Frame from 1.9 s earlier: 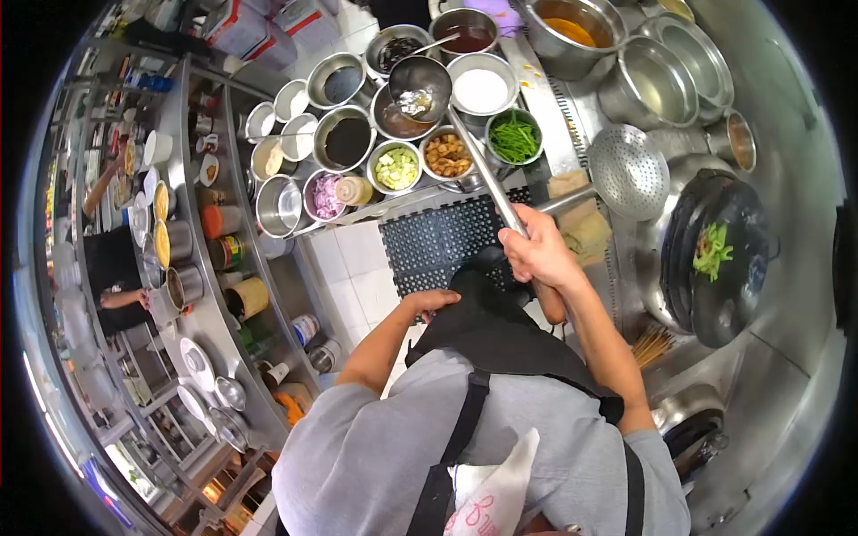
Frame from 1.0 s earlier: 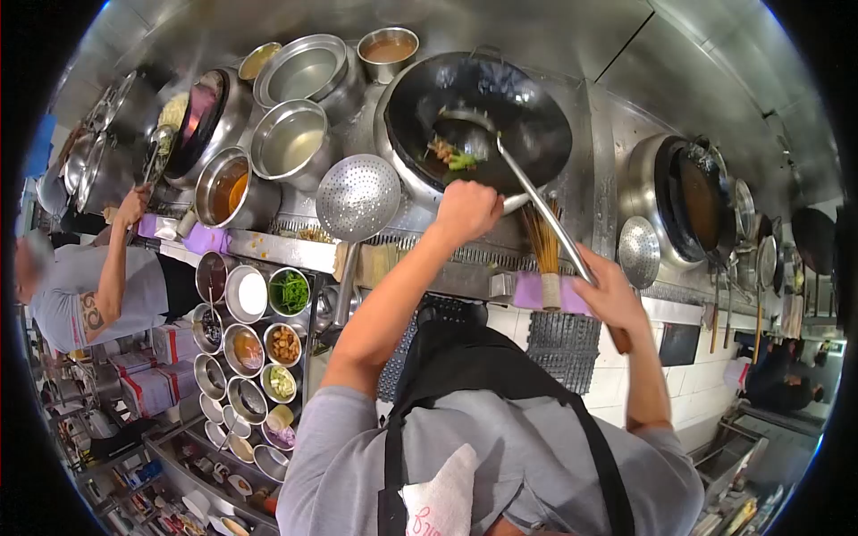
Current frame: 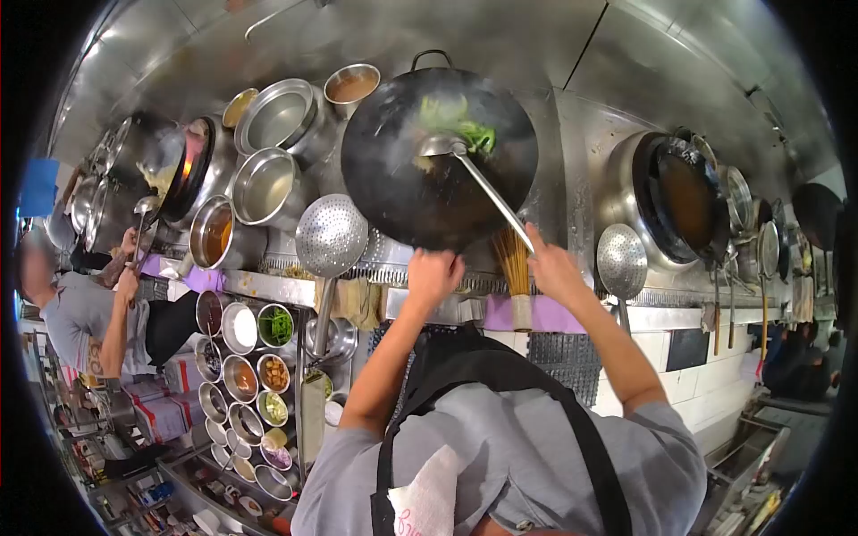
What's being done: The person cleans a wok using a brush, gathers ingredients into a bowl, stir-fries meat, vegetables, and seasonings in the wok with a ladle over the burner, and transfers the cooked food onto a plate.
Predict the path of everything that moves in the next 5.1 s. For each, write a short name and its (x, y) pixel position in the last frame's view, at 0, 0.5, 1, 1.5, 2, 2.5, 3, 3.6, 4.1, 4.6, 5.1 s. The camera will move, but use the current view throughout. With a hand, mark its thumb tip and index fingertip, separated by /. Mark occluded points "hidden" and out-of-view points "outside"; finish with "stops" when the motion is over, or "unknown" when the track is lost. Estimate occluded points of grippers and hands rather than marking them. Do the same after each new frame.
long steel ladle with wooden grip: (491, 192) (489, 211) (302, 189) (273, 218) (330, 202) (482, 172) (482, 165) (525, 207) (528, 185) (479, 157) (497, 171)
stir-fried green peppers and meat: (459, 131) (445, 149) (434, 159) (434, 159) (434, 159) (434, 159) (434, 159) (429, 171) (442, 154) (432, 159) (437, 163)
left hand: (459, 260)/(448, 268) (451, 221)/(442, 221) (396, 413)/(390, 410) (372, 392)/(377, 394) (413, 359)/(411, 356) (483, 354)/(487, 337) (487, 343)/(490, 323) (414, 395)/(406, 393) (432, 394)/(428, 400) (484, 336)/(487, 319) (481, 349)/(487, 328)
right hand: (534, 265)/(532, 226) (526, 294)/(527, 267) (345, 222)/(342, 217) (292, 236)/(298, 237) (388, 234)/(366, 228) (502, 225)/(498, 207) (501, 212)/(497, 189) (579, 266)/(567, 234) (535, 243)/(542, 217) (494, 203)/(496, 183) (516, 226)/(517, 197)

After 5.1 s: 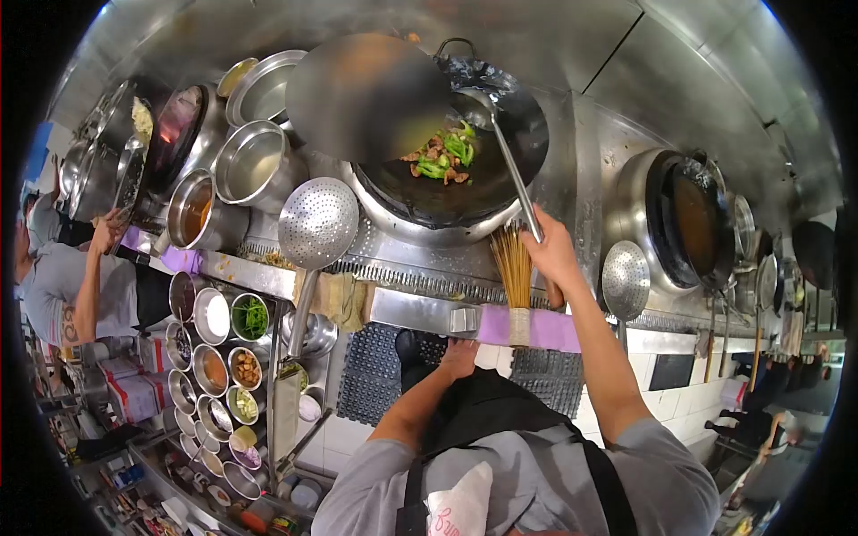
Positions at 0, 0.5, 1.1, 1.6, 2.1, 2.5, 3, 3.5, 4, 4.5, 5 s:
long steel ladle with wooden grip: (512, 170) (491, 186) (436, 253) (214, 431) (207, 439) (208, 436) (209, 443) (212, 449) (211, 449) (207, 461) (211, 473)
stir-fried green peppers and meat: (444, 154) (449, 157) (425, 153) stops
long steel seasoning spoon: hidden hidden hidden (204, 436) (204, 454) (206, 449) (202, 456) (189, 435) (188, 430) (191, 470) (215, 476)
left hand: (469, 359)/(478, 337) (459, 371)/(458, 346) (242, 457)/(240, 452) (194, 446)/(198, 446) (200, 459)/(201, 460) (201, 456)/(204, 457) (195, 468)/(200, 467) (185, 442)/(189, 442) (184, 440)/(188, 440) (188, 483)/(192, 482) (211, 484)/(214, 484)
right hand: (527, 234)/(531, 202) (553, 242)/(535, 208) (464, 335)/(459, 305) (259, 478)/(259, 453) (241, 493)/(241, 473) (237, 487)/(239, 466) (231, 487)/(234, 468) (235, 495)/(236, 476) (233, 494)/(236, 476) (227, 496)/(232, 481) (230, 506)/(236, 491)

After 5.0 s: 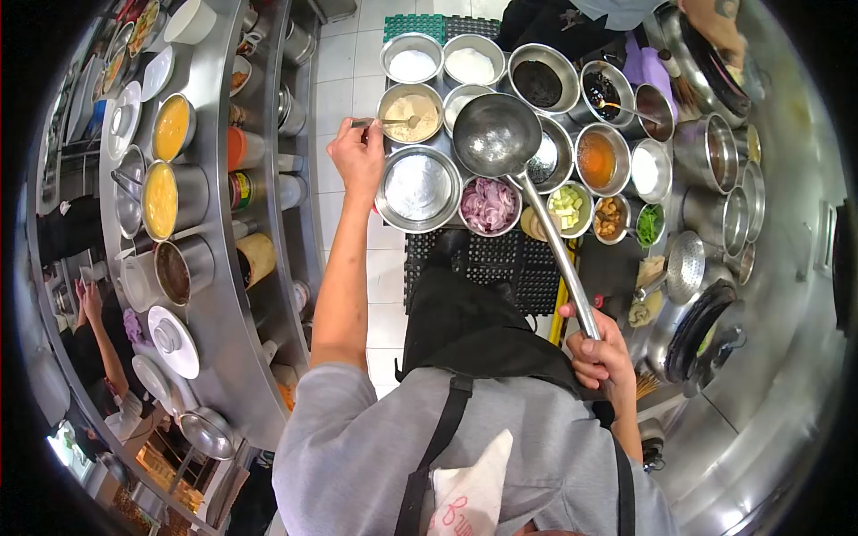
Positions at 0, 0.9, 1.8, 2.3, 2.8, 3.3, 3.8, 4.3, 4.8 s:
long steel ladle with wooden grip: (546, 222) (573, 246) (687, 292) (683, 226) (663, 203) (691, 248) (708, 403) (692, 399) (700, 393)
stir-fried green peppers and meat: (705, 340) (705, 340) (705, 340) (705, 340) (705, 340) (705, 340) (705, 340) (707, 358) (709, 354)
long steel seasoning spoon: (383, 122) (426, 106) (438, 101) stops
long steel sauce spoon: (627, 111) (627, 111) (636, 79) (580, 107) (585, 98) (574, 106) hidden hidden hidden
plastic squeeze bottle: (534, 224) (534, 224) (534, 224) (534, 224) (534, 224) (534, 224) (526, 212) (656, 313) (713, 347)
left hand: (377, 123)/(375, 125) (412, 101)/(407, 105) (655, 83)/(647, 74) (583, 108)/(579, 111) (584, 103)/(577, 106) (567, 120)/(559, 113) (538, 223)/(518, 196) (656, 317)/(659, 291) (702, 355)/(713, 342)
right hand: (585, 343)/(565, 310) (595, 358)/(578, 324) (674, 371)/(666, 348) (667, 301)/(663, 277) (644, 265)/(639, 243) (678, 317)/(672, 286) (678, 414)/(687, 412) (671, 413)/(672, 411) (685, 406)/(688, 398)

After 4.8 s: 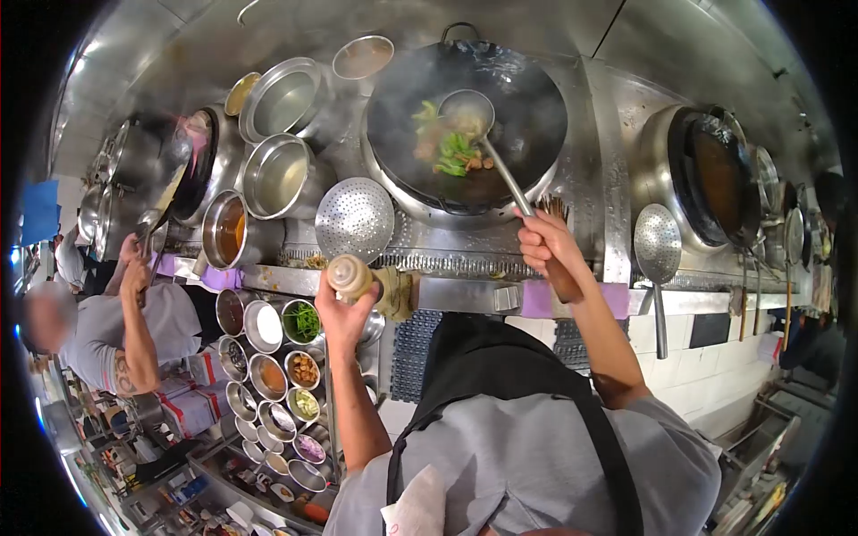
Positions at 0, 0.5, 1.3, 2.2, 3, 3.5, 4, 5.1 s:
long steel ladle with wooden grip: (507, 177) (506, 137) (515, 193) (525, 202) (325, 365) (247, 424) (249, 429) (459, 197)
plastic squeeze bottle: (350, 279) (372, 232) (416, 184) (414, 185) (314, 436) (301, 434) stops
left hand: (373, 286)/(351, 266) (390, 243)/(369, 225) (428, 204)/(402, 187) (428, 203)/(401, 188) (323, 434)/(306, 438) (287, 459)/(269, 461) outside (434, 439)/(432, 434)
right hand: (528, 219)/(515, 210) (523, 192)/(526, 168) (553, 279)/(542, 251) (559, 265)/(541, 242) (398, 409)/(382, 391) (272, 430)/(266, 418) (270, 435)/(269, 427) (502, 258)/(495, 222)

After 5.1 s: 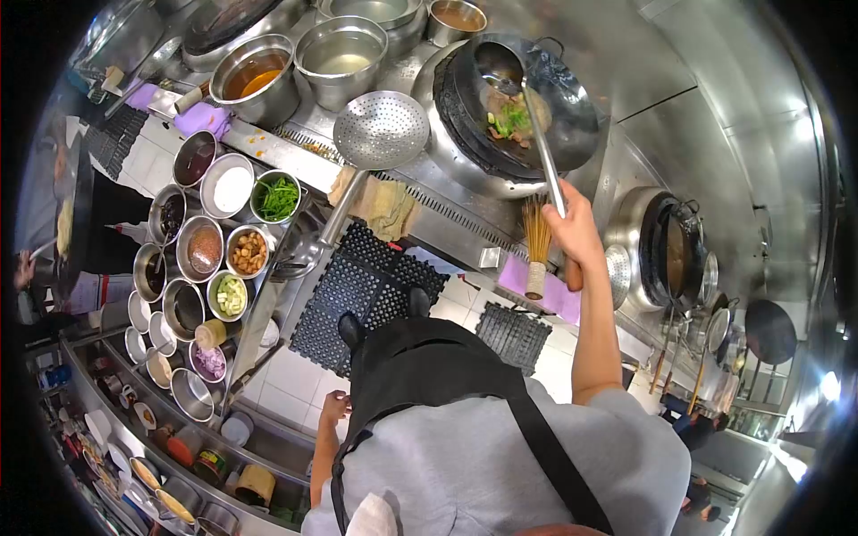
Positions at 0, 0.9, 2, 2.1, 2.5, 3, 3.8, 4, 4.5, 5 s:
long steel ladle with wooden grip: (539, 138) (206, 337) (211, 333) (214, 328) (496, 209) (586, 162) (286, 180) (216, 289) (330, 186) (563, 180)
left hand: (349, 395)/(344, 390) (318, 413)/(319, 409) (311, 400)/(311, 396) (311, 397)/(310, 394) (354, 357)/(360, 360) (366, 313)/(365, 313) (351, 346)/(353, 350) (339, 361)/(344, 366) (322, 352)/(327, 355) (363, 312)/(364, 313)
right hand: (548, 200)/(554, 171) (267, 370)/(248, 343) (263, 376)/(251, 354) (273, 374)/(258, 354) (538, 313)/(514, 276) (577, 215)/(573, 198) (386, 275)/(360, 232) (290, 310)/(264, 283) (416, 288)/(396, 252) (569, 242)/(576, 215)

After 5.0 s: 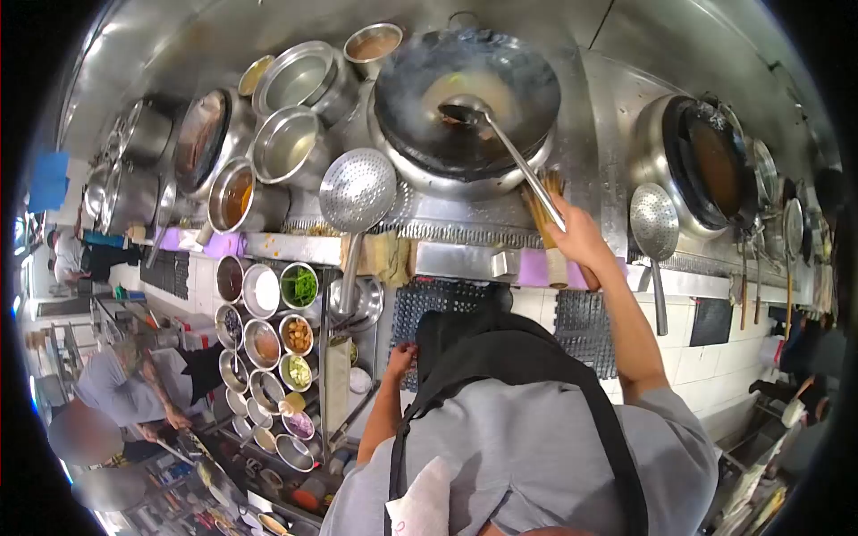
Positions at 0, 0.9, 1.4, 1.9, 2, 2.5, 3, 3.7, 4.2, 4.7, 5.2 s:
long steel ladle with wooden grip: (520, 163) (490, 147) (500, 147) (510, 129) (494, 138) (548, 176) (463, 87) (295, 57) outside (623, 94) (595, 136)
left hand: (415, 347)/(418, 346) (404, 340)/(405, 339) (401, 333)/(404, 332) (408, 352)/(408, 356) (410, 347)/(410, 353) (415, 336)/(418, 342) (401, 334)/(405, 337) (375, 345)/(376, 344) (401, 321)/(406, 326) (420, 354)/(421, 358) (308, 321)/(312, 321)
right hand: (554, 226)/(553, 192) (520, 201)/(515, 174) (518, 183)/(507, 178) (518, 164)/(517, 147) (522, 178)/(517, 142) (607, 244)/(599, 207) (496, 158)/(494, 128) (298, 50)/(293, 63) outside (628, 125)/(631, 114) (584, 216)/(591, 189)

